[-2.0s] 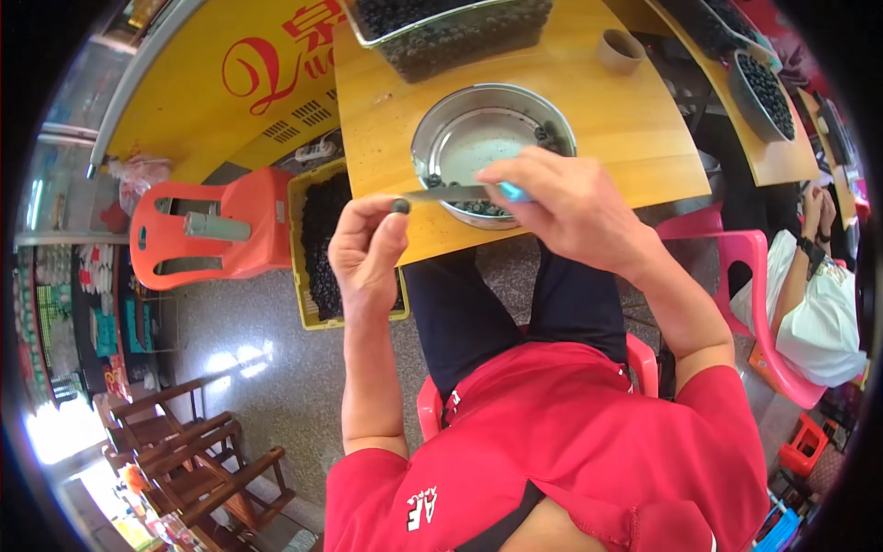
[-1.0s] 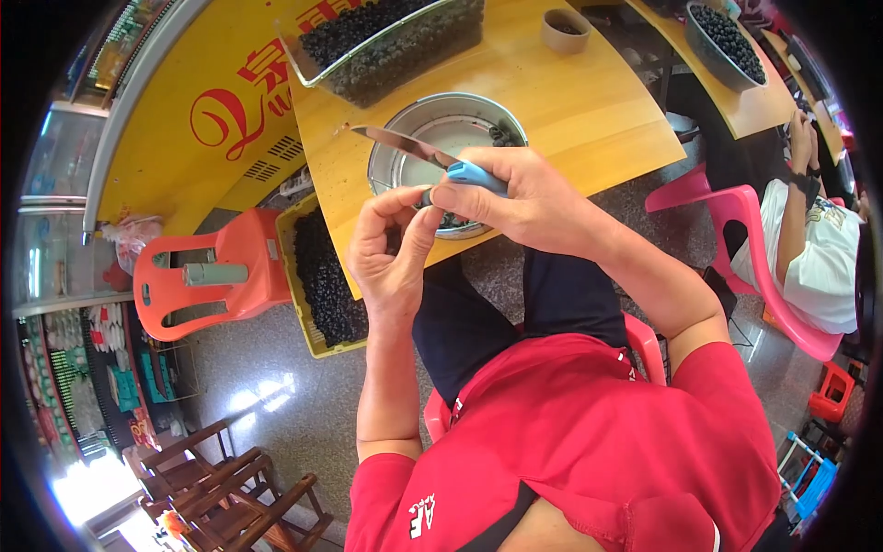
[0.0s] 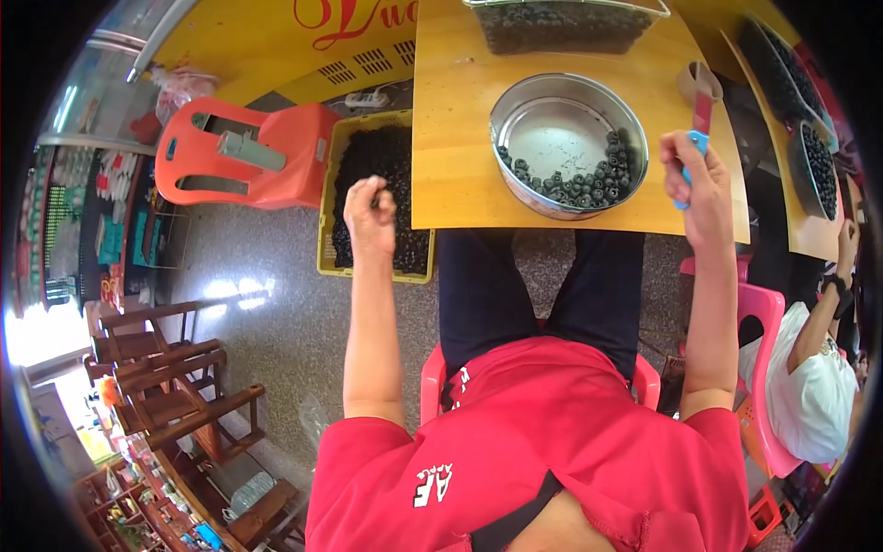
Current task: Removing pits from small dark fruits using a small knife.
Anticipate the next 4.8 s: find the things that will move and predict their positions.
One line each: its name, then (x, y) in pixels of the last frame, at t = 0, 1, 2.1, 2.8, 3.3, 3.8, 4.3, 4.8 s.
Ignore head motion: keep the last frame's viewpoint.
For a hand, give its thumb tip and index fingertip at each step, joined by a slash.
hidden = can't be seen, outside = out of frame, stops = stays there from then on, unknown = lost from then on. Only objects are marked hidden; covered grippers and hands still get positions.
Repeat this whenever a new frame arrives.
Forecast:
small knife with blue handle: (700, 134) (700, 168) (658, 131) (638, 129) (602, 157) (629, 153) (638, 134) (721, 164)
small dark round fruit: hidden hidden (610, 137) (594, 148) (591, 142) (597, 167) (596, 159) hidden
left hand: (374, 182)/(372, 181) (596, 141)/(613, 137) (594, 145)/(593, 126) (587, 159)/(588, 139) (585, 151)/(584, 139) (593, 176)/(589, 158) (586, 166)/(588, 149) (591, 113)/(596, 116)
right hand: (679, 139)/(662, 142) (683, 170)/(681, 178) (636, 142)/(617, 149) (619, 150)/(611, 147) (616, 178)/(619, 154) (624, 161)/(629, 150) (625, 153)/(608, 164) (707, 166)/(690, 170)

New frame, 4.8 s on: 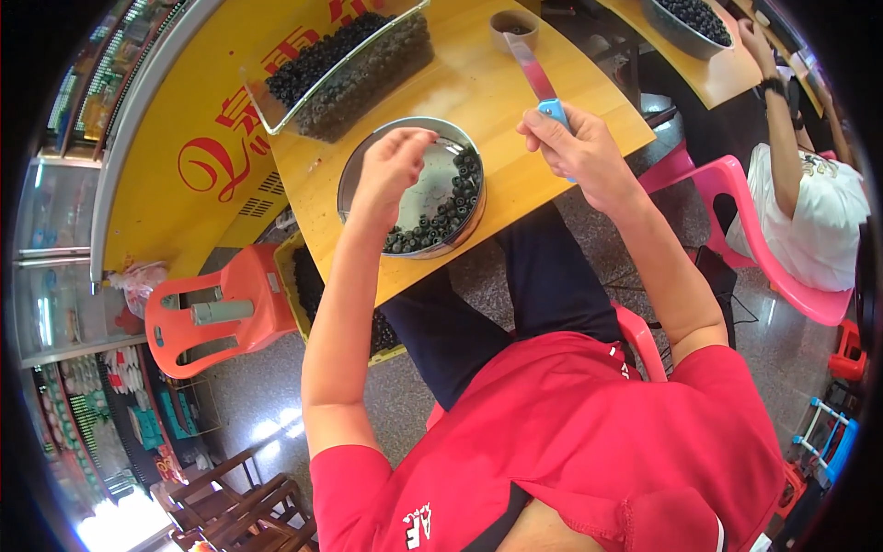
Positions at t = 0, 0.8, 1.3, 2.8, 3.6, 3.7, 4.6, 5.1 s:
small knife with blue handle: (548, 101) (516, 120) (520, 122) (450, 134) (453, 138) (449, 140) (447, 142) (454, 138)
small dark round fruit: hidden hidden hidden (418, 159) (424, 175) (421, 177) (417, 181) (429, 172)
small dark round fruit: hidden hidden hidden (413, 171) hidden hidden (407, 189) (402, 197)
left hand: (421, 144)/(430, 141) (441, 169)/(443, 157) (428, 155)/(411, 156) (420, 182)/(405, 164) (412, 189)/(412, 186) (411, 188)/(413, 189) (377, 181)/(422, 197) (367, 184)/(421, 212)
right hand: (532, 116)/(524, 131) (503, 139)/(497, 151) (507, 141)/(501, 156) (437, 151)/(438, 171) (433, 167)/(429, 170) (429, 171)/(426, 171) (427, 173)/(419, 175) (442, 159)/(424, 175)

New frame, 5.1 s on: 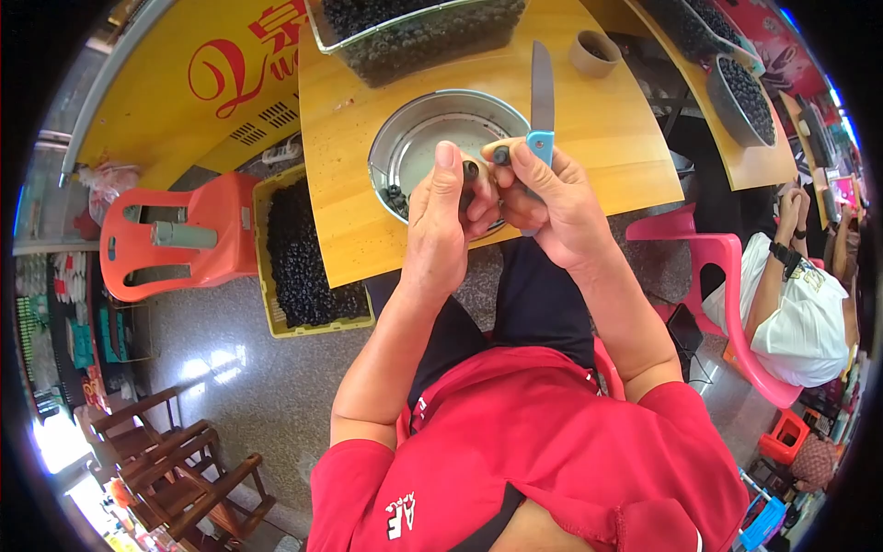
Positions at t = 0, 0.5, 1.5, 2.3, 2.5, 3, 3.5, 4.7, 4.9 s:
small knife with blue handle: (541, 134) (542, 131) (654, 174) (608, 131) (584, 135) (537, 140) (516, 144) (482, 155) (481, 157)
small dark round fruit: (501, 156) (499, 154) (623, 170) (559, 158) (523, 168) (481, 185) (468, 193) (426, 193) (435, 195)
small dark round fruit: (469, 171) (451, 166) hidden (516, 165) (479, 183) (439, 213) (425, 219) (395, 215) (403, 217)
left hand: (438, 144)/(480, 194) (420, 150)/(473, 171) (604, 30)/(597, 30) (563, 174)/(563, 148) (524, 184)/(518, 153) (477, 201)/(476, 184) (464, 205)/(463, 192) (422, 207)/(419, 189) (429, 206)/(428, 188)
right hand: (523, 149)/(492, 157) (525, 145)/(491, 149) (638, 174)/(628, 172) (585, 152)/(570, 159) (556, 160)/(535, 162) (506, 168)/(498, 180) (491, 179)/(483, 185) (473, 186)/(477, 178) (456, 193)/(451, 202)

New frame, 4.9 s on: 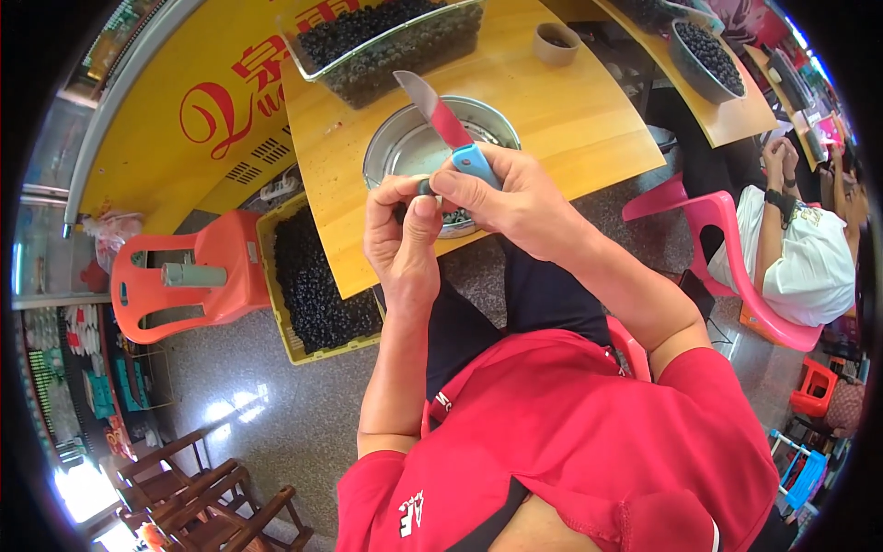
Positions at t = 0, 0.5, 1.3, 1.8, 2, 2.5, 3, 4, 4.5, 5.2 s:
small knife with blue handle: (461, 146) (542, 123) (571, 130) (566, 134) (567, 133) (523, 134) (514, 123) (475, 178) (503, 153) (542, 138)
small dark round fruit: (426, 188) (273, 270) hidden hidden hidden hidden hidden hidden hidden hidden
small dark round fruit: hidden hidden hidden hidden hidden (468, 151) (472, 163) (456, 172) (445, 178) hidden
left hand: (423, 199)/(419, 183) (268, 276)/(270, 266) (380, 200)/(384, 182) (407, 200)/(413, 189) (421, 177)/(427, 163) (457, 154)/(457, 139) (466, 177)/(468, 161) (453, 185)/(448, 167) (439, 190)/(442, 173) (387, 181)/(385, 177)
right hand: (444, 181)/(442, 192) (524, 142)/(515, 155) (550, 142)/(555, 154) (546, 148)/(550, 156) (548, 146)/(552, 155) (490, 166)/(481, 154) (488, 157)/(485, 160) (494, 187)/(487, 168) (497, 164)/(495, 149) (538, 151)/(533, 149)

